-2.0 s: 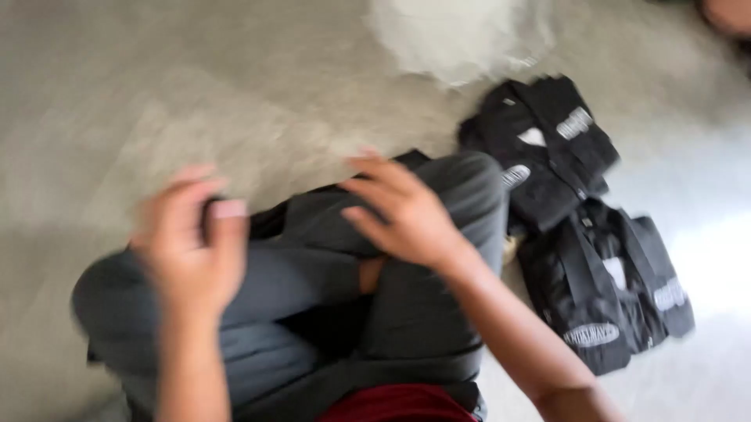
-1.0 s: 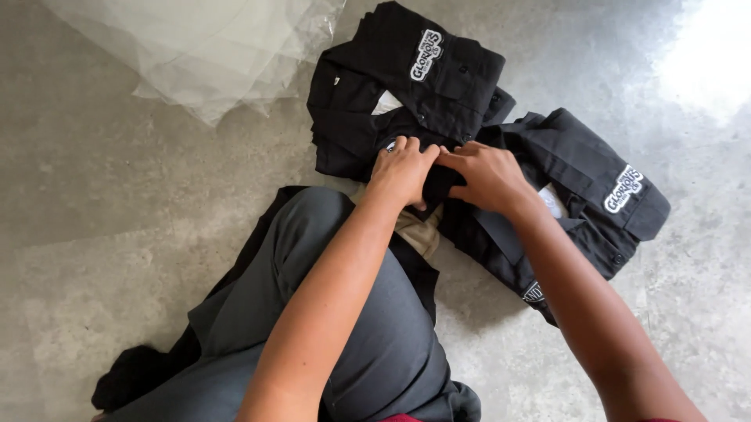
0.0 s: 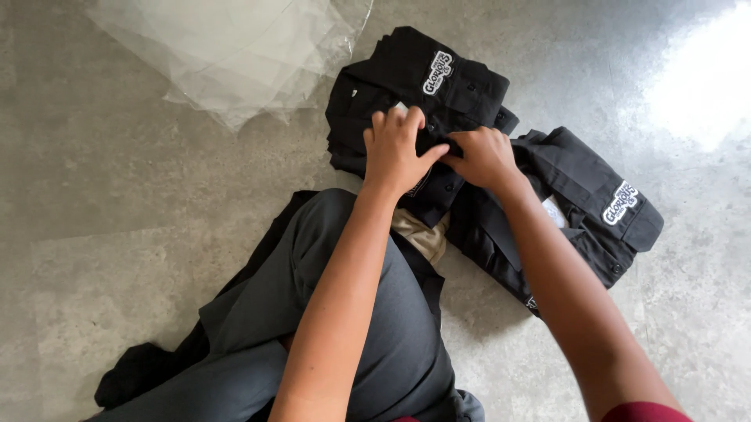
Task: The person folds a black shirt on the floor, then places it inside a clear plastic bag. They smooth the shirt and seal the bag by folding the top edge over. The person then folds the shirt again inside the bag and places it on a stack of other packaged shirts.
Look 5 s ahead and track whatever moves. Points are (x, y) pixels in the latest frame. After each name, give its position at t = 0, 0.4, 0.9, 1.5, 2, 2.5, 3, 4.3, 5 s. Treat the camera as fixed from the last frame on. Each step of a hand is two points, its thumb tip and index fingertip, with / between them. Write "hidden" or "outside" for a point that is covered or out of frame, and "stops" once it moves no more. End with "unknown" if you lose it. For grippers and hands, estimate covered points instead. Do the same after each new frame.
folded black shirt with white patches: (422, 115) (423, 102) (418, 114) (413, 119) (416, 117) (442, 119) (438, 126) (384, 92) (157, 226)
left hand: (441, 153)/(419, 132) (449, 135)/(426, 171) (372, 65)/(342, 113) (382, 108)/(352, 111) (369, 113)/(350, 111) (391, 95)/(366, 99) (386, 116)/(374, 124) (308, 95)/(301, 88) (75, 266)/(69, 264)
right hand: (443, 160)/(451, 145) (465, 130)/(473, 145) (416, 173)/(429, 175) (444, 85)/(462, 69) (410, 78)/(438, 73) (469, 65)/(495, 65) (460, 83)/(471, 76) (402, 40)/(410, 25) (126, 193)/(138, 168)

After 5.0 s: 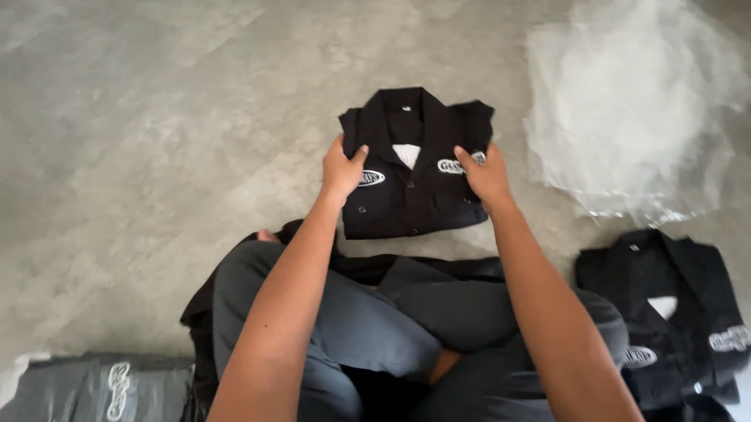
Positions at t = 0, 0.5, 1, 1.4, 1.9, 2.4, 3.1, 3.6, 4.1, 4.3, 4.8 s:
folded black shirt with white patches: (413, 170) (391, 169) stops
clear plastic bag: hidden hidden hidden hidden hidden hidden hidden hidden hidden (585, 102) (611, 90)
left hand: (365, 145)/(355, 138) (342, 145)/(324, 139) (385, 173)/(371, 141) (389, 174)/(377, 147) (387, 172)/(377, 147) (358, 144)/(325, 123) (361, 146)/(333, 131) (383, 175)/(363, 149) (399, 145)/(389, 141) (479, 123)/(473, 118) (557, 101)/(528, 84)
right hand: (455, 146)/(468, 137) (427, 146)/(454, 141) (404, 166)/(417, 135) (425, 155)/(432, 136) (394, 172)/(405, 145) (393, 171)/(405, 145) (392, 170)/(403, 145) (387, 191)/(404, 158) (582, 124)/(583, 122) (611, 143)/(627, 135) (572, 132)/(580, 128)

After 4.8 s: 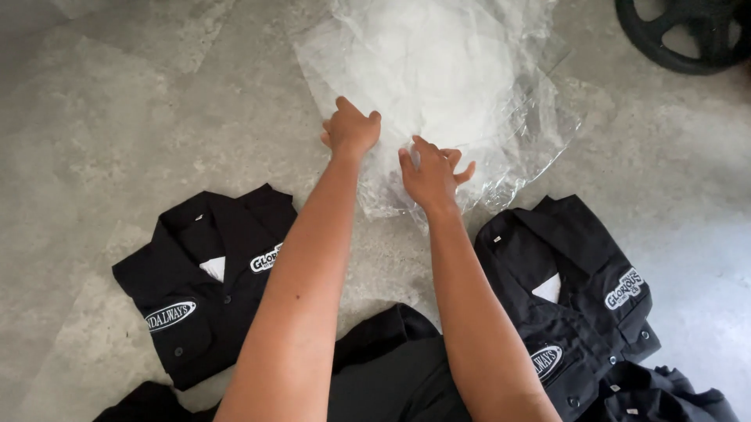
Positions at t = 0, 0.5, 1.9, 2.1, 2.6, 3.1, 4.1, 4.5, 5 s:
clear plastic bag: (428, 82) (422, 89) (231, 247) (217, 260) (193, 275) (207, 251) (213, 254) (224, 267) (226, 286)
left hand: (377, 117)/(344, 106) (338, 117)/(341, 115) (209, 330)/(212, 329) (214, 335)/(223, 346) (147, 297)/(158, 313) (101, 247)/(112, 248) (79, 254)/(91, 258) (83, 267)/(99, 284) (89, 307)/(85, 297)
right hand: (401, 152)/(413, 138) (480, 150)/(490, 152) (311, 272)/(333, 253) (292, 292)/(306, 262) (224, 403)/(225, 382) (205, 398)/(219, 378) (266, 370)/(262, 369) (280, 378)/(297, 362) (231, 387)/(212, 355)

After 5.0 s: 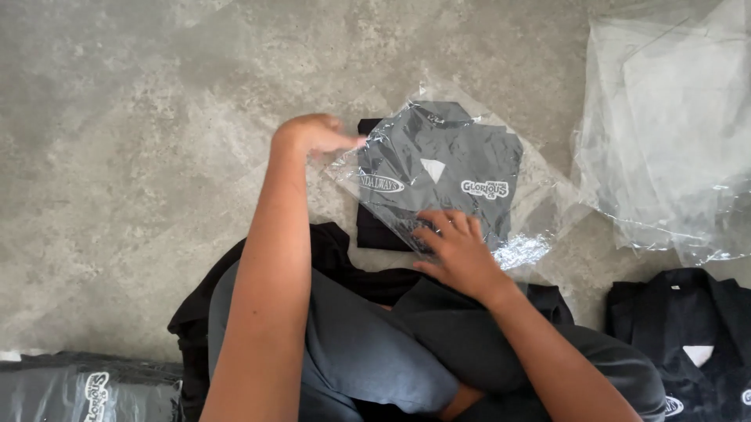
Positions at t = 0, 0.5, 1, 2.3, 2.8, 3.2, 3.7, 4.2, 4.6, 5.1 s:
folded black shirt with white patches: (435, 184) (435, 184) (435, 184) (435, 184) (435, 184) (435, 184) (435, 184) (435, 177) (431, 198) (454, 188)
clear plastic bag: (458, 188) (441, 193) (433, 197) (431, 183) (434, 179) (397, 152) (382, 153) (353, 164) (347, 165) (354, 161)
left hand: (363, 139)/(337, 129) (375, 89)/(372, 94) (371, 87)/(371, 94) (341, 84)/(346, 97) (332, 71)/(330, 77) (384, 116)/(378, 104) (398, 173)/(398, 145) (358, 198)/(366, 161) (370, 231)/(367, 177) (374, 237)/(372, 180)
right hand: (419, 267)/(417, 234) (424, 273)/(423, 277) (341, 252)/(342, 242) (471, 151)/(490, 127) (429, 197)/(444, 162) (380, 169)/(399, 140) (465, 200)/(479, 176) (502, 203)/(522, 199) (491, 184)/(482, 202) (499, 189)/(506, 190)

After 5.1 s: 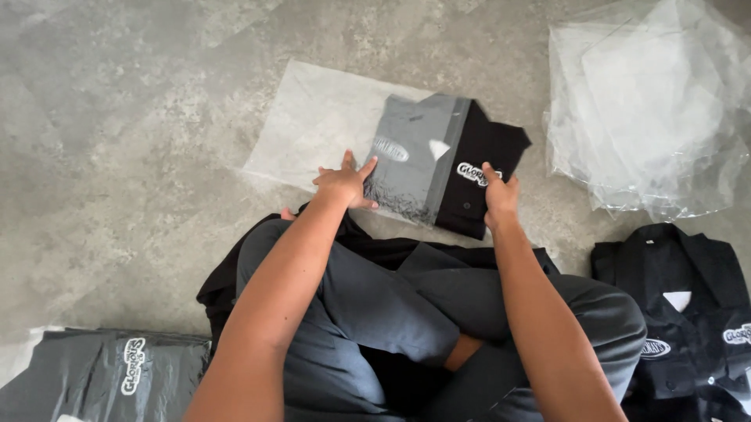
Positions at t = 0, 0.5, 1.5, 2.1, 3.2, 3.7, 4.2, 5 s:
folded black shirt with white patches: (444, 166) (430, 144) (442, 154) (449, 160) stops
clear plastic bag: (354, 142) (338, 136) (337, 137) (314, 134) (296, 130) stops
left hand: (376, 208)/(371, 161) (368, 191)/(357, 154) (378, 193)/(377, 152) (356, 198)/(355, 151) (347, 196)/(339, 148) (374, 179)/(370, 143) (411, 193)/(411, 157) (411, 189)/(409, 162)
right hand: (482, 160)/(488, 162) (427, 194)/(434, 224) (440, 193)/(456, 171) (440, 189)/(451, 163) (436, 188)/(454, 163) (438, 184)/(453, 160) (438, 163)/(449, 152) (442, 108)/(456, 101)

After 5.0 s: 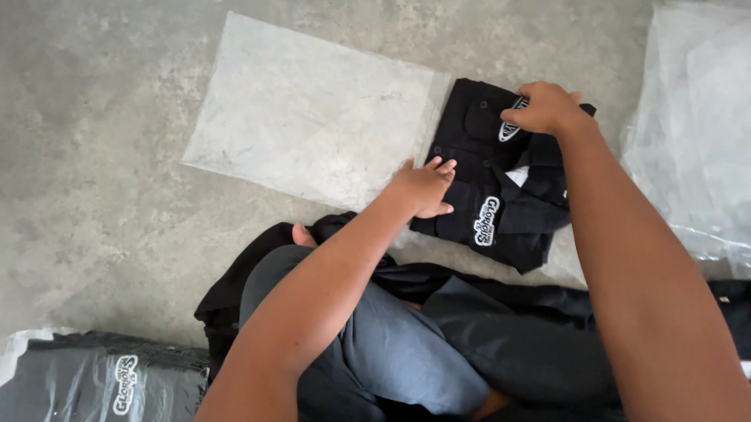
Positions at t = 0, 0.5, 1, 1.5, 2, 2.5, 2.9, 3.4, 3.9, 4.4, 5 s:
folded black shirt with white patches: (499, 173) (502, 211) (498, 214) (498, 216) (494, 215) (494, 219) (495, 217) (503, 210) (501, 185) (522, 216) (505, 215)
left hand: (450, 208)/(449, 173) (435, 215)/(448, 177) (435, 228)/(425, 206) (438, 252)/(450, 214) (430, 239)/(440, 215) (427, 249)/(441, 222) (427, 244)/(453, 221) (448, 219)/(455, 204) (468, 226)/(475, 149) (478, 223)/(484, 180) (444, 175)/(430, 182)
right hand: (500, 112)/(517, 101) (498, 215)/(507, 196) (473, 251)/(480, 236) (477, 248)/(481, 241) (454, 240)/(462, 209) (513, 235)/(547, 199) (508, 231)/(544, 199) (482, 252)/(516, 206) (533, 217)/(539, 183) (557, 237)/(560, 198) (427, 256)/(440, 197)

